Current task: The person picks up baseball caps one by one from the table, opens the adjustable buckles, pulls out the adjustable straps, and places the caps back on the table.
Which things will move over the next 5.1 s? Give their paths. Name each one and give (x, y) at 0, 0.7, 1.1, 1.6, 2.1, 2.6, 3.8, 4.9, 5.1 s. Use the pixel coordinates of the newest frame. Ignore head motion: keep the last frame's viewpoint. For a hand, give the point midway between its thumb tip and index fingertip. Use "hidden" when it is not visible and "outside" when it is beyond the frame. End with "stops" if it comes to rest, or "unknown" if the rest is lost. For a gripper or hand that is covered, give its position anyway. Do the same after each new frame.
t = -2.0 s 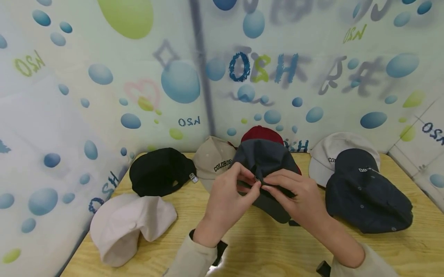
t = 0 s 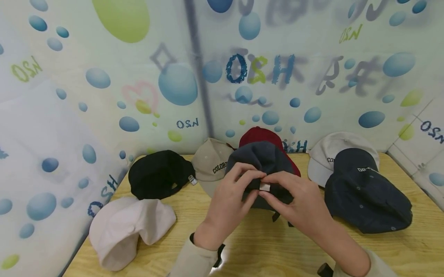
navy cap with white graffiti logo: (261, 169) (260, 170) (257, 169) (251, 171) (258, 169) stops
left hand: (258, 183) (258, 185) (255, 184) (252, 187) (257, 185) (255, 185) (253, 187) (237, 184) (243, 185)

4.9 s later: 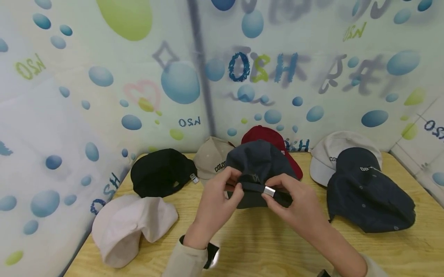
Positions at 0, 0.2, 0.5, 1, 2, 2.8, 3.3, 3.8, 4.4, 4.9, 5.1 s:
navy cap with white graffiti logo: (261, 168) (260, 169) (262, 170) (262, 170) (263, 170) (261, 170) (260, 169) (260, 169) (265, 171) (266, 176) (266, 177)
left hand: (240, 182) (246, 184) (255, 188) (254, 187) (247, 185) (237, 180) (237, 181) (255, 190) (248, 193) (247, 196) (248, 199)
right hand: (262, 193) (260, 194) (257, 194) (257, 195) (259, 196) (261, 197) (261, 195) (258, 196) (259, 198) (262, 202) (264, 204)

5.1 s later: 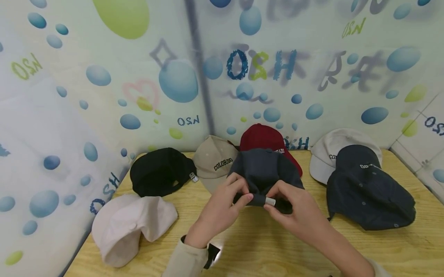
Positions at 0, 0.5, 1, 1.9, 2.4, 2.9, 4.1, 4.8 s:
navy cap with white graffiti logo: (265, 175) (262, 173) (262, 174) (266, 182) (267, 192) (273, 204) (309, 226) (309, 226)
left hand: (247, 198) (255, 199) (245, 199) (235, 191) (232, 203) (243, 205) (241, 204) (210, 146)
right hand: (262, 203) (258, 202) (268, 199) (273, 217) (275, 227) (282, 234) (330, 188) (329, 200)

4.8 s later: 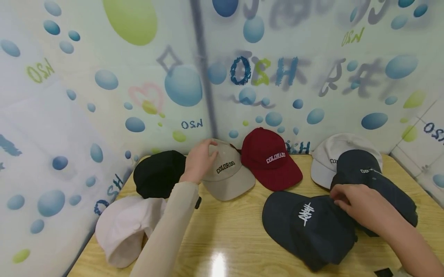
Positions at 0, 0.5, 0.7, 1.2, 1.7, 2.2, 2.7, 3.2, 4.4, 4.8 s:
beige Colorado cap: (223, 168) (223, 168) (223, 167) (224, 169) (221, 162) (226, 157) (233, 165) (243, 179) (249, 197) (240, 198)
left hand: (213, 149) (211, 143) (212, 144) (212, 146) (214, 139) (208, 132) (210, 137) (213, 141) (226, 156) (227, 163)
right hand: (330, 202) (336, 213) (340, 217) (344, 221) (338, 217) (327, 211) (309, 205) (286, 198) (275, 192) (272, 201)

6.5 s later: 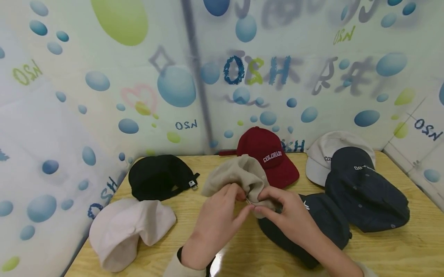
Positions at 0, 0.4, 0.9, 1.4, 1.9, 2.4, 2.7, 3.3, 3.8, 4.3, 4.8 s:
beige Colorado cap: (239, 181) (239, 178) (242, 178) (244, 177) (244, 176) (244, 175) (245, 174) (245, 174) stops
left hand: (243, 203) (244, 200) (242, 198) (248, 196) (248, 194) (248, 194) (248, 193) (248, 194) (243, 194) stops
right hand: (251, 207) (254, 205) (256, 198) (251, 200) (259, 196) (252, 203) (253, 202) (253, 201) (251, 200) (256, 197) (254, 195)

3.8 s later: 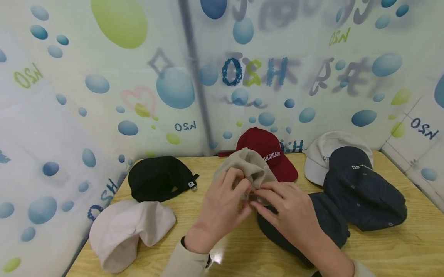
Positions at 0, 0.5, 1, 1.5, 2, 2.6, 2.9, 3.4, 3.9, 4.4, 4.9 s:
left hand: (241, 193) (244, 191) (243, 191) (247, 191) (242, 189) (247, 189) (251, 189) (250, 189) (245, 189) (236, 192) (232, 191)

